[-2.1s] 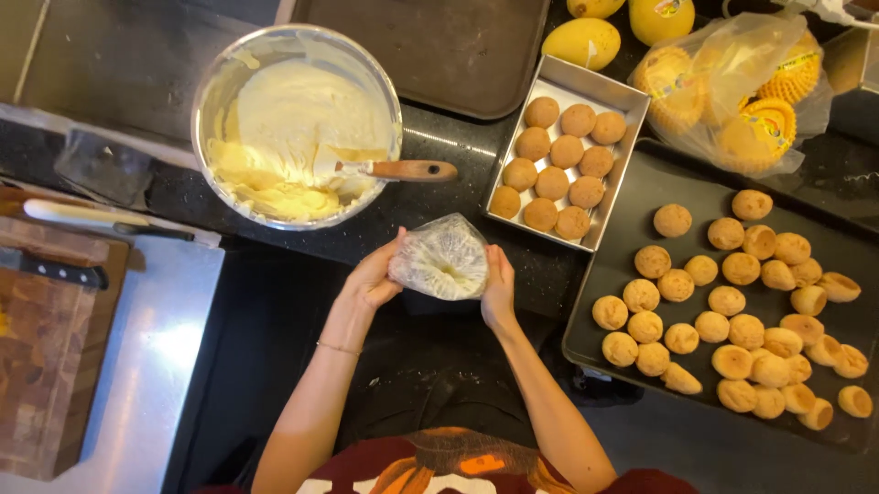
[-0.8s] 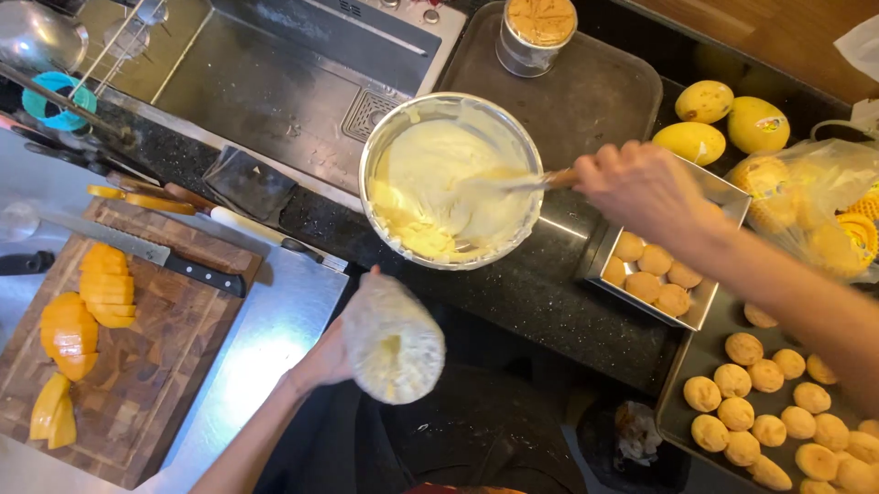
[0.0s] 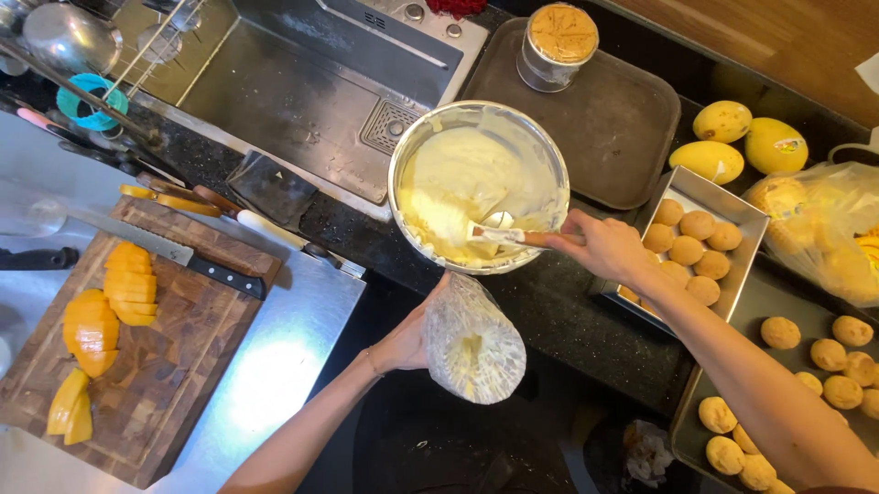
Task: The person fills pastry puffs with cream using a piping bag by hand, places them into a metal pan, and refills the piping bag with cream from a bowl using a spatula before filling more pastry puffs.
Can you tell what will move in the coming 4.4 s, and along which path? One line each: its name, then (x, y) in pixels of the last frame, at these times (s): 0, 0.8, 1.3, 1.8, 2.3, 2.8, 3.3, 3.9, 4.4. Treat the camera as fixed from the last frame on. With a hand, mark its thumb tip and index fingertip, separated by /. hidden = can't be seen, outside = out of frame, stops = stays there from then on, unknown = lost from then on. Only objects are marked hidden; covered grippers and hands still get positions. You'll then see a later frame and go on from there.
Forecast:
plastic piping bag: (474, 343) (404, 295) (506, 220) (522, 209) (422, 187) (263, 243) (285, 249) (303, 262) (393, 234)
tall clear plastic cup: (470, 340) (414, 386) (561, 308) (596, 320) (419, 281) (232, 295) (260, 281) (265, 318) (385, 302)
wooden-handled spatula: (515, 236) (564, 159) (730, 106) (604, 169) (677, 178) (554, 224) (511, 225) (488, 211) (591, 151)
left hand: (459, 368)/(450, 272) (409, 348)/(390, 272) (498, 272)/(492, 191) (540, 261)/(510, 184) (447, 247)/(413, 198) (327, 292)/(274, 255) (338, 305)/(285, 265) (345, 313)/(291, 268) (405, 282)/(380, 229)
right hand: (547, 243)/(569, 232) (639, 192)/(640, 190) outside (724, 148)/(826, 135) outside (571, 220)/(621, 188) (539, 233)/(573, 221) (539, 237)/(569, 239) (671, 191)/(696, 190)

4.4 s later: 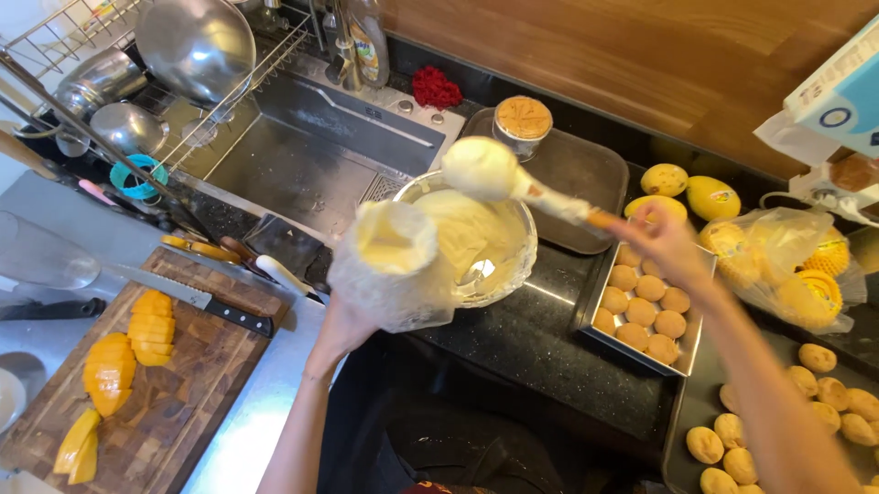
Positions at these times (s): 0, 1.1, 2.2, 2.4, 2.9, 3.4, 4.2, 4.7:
plastic piping bag: (390, 265) (419, 215) (549, 362) (539, 367) (564, 342) (575, 308) (620, 111) (498, 170)
tall clear plastic cup: (382, 263) (414, 222) (555, 359) (555, 327) stops
wooden-handled spatula: (549, 200) (544, 235) (529, 251) stops
left hand: (399, 305)/(379, 262) (450, 265)/(430, 238) (549, 376)/(541, 335) (500, 365)/(505, 348) (517, 300)/(541, 302) (527, 280)/(548, 267) (571, 115)/(569, 103) (548, 50)/(542, 74)
right hand: (615, 229)/(636, 229) (644, 302)/(627, 238) (614, 398)/(583, 398) (594, 385)/(567, 376) (625, 355)/(599, 331) (649, 332)/(626, 297) (819, 130)/(746, 62) (503, 126)/(481, 135)

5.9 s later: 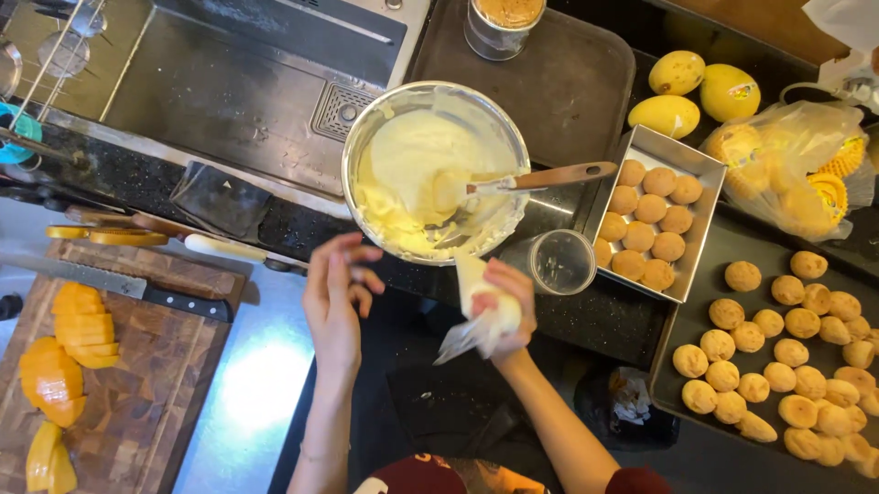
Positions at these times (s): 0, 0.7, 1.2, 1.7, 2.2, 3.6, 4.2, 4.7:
plastic piping bag: (485, 302) (736, 325) outside outside outside outside outside outside
round pastry puff: (630, 173) (630, 173) (643, 175) (654, 177) stops
left hand: (333, 251)/(354, 235) (559, 339)/(577, 344) (645, 187)/(643, 162) (645, 162)/(637, 153) (645, 155)/(638, 154) (864, 406)/outside outside outside
right hand: (466, 296)/(483, 295) (780, 316)/(760, 301) outside outside outside outside outside outside

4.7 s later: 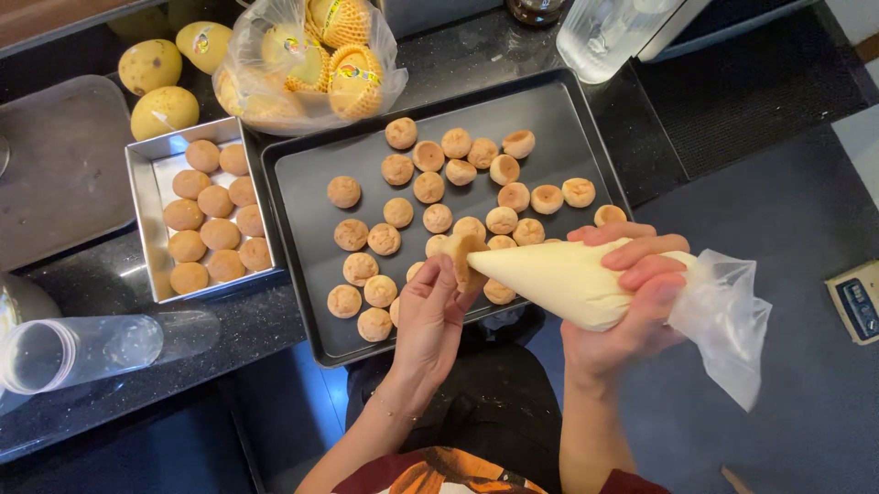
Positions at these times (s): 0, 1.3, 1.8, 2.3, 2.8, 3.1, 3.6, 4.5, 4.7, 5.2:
plastic piping bag: (584, 281) (592, 297) (604, 328) (591, 322) (570, 319) (510, 303) (462, 265) (491, 298) (514, 286) (454, 228)
round pastry puff: (463, 261) (467, 268) (477, 270) (467, 271) (457, 270) (421, 258) (282, 272) (124, 190) stops
left hand: (443, 260)/(466, 253) (429, 260)/(474, 233) (440, 257)/(482, 227) (446, 244)/(475, 233) (432, 241)/(463, 236) (394, 232)/(420, 225) (226, 268)/(268, 241) (141, 155)/(129, 150) (128, 168)/(120, 167) (131, 380)/(134, 364)
right hand: (671, 278)/(624, 285) (684, 293)/(638, 301) (716, 376)/(647, 334) (707, 357)/(634, 329) (684, 348)/(613, 329) (569, 339)/(540, 310) (555, 238)/(507, 242) (560, 299)/(544, 289) (572, 266)/(556, 270) (448, 176)/(441, 189)

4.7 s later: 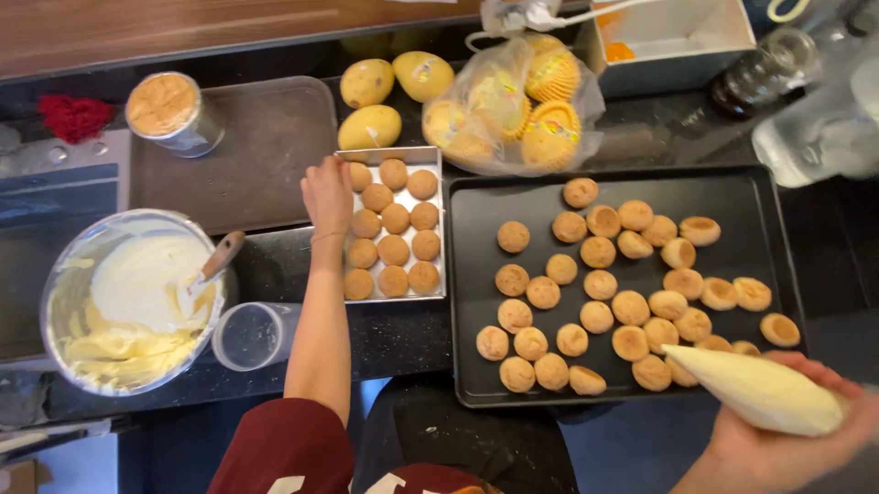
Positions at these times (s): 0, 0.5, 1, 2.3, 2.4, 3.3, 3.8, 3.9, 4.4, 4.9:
plastic piping bag: (762, 391) (675, 304) (413, 304) (681, 420) (731, 477) (711, 422) (759, 415) (749, 413) (655, 438) (634, 437)
rectangular metal pan: hidden hidden outside outside (383, 451) (356, 256) stops
round pastry puff: (543, 292) (543, 292) (543, 292) (543, 292) (543, 292) (543, 292) (542, 302) (545, 329) (501, 361) (493, 368)
left hand: (345, 163)/(337, 161) (353, 376)/(349, 359) outside outside (311, 487)/(325, 467) (458, 359)/(449, 356) (541, 309)/(542, 296) (530, 329)/(551, 323) (486, 374)/(512, 362) (469, 384)/(496, 355)
right hand: (864, 397)/(833, 393) (685, 252)/(674, 264) (383, 255)/(382, 269) (742, 416)/(725, 410) (796, 482)/(776, 469) (776, 429)/(750, 413) outside/(849, 438) outside/(841, 430) (810, 487)/(713, 442) (815, 475)/(709, 439)

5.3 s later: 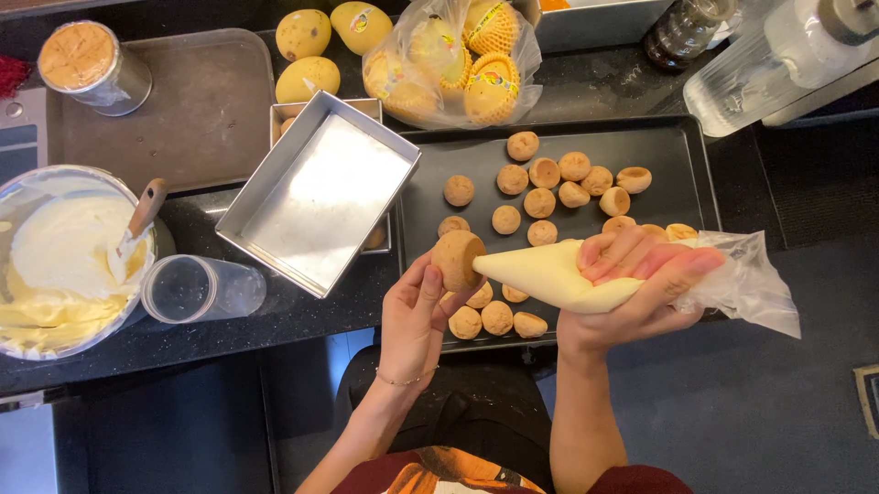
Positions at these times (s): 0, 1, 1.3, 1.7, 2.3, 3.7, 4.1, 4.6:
plastic piping bag: (570, 276) (615, 253) (675, 312) (521, 208) (462, 215) (755, 327) (770, 335) (783, 271)
round pastry puff: (459, 259) (392, 179) (367, 146) outside (35, 341) (451, 136) stops
left hand: (433, 267)/(460, 243) (369, 171)/(406, 161) (346, 141)/(381, 132) outside (77, 322)/(14, 334) (456, 162)/(445, 149) (610, 240)/(631, 230) (582, 231)/(597, 224)
right hand: (705, 265)/(633, 272) (731, 254)/(679, 244) (802, 321)/(755, 315) (584, 164)/(564, 183) (511, 159)/(493, 183) (842, 338)/(808, 337) (865, 345)/(830, 337) outside/(870, 276)

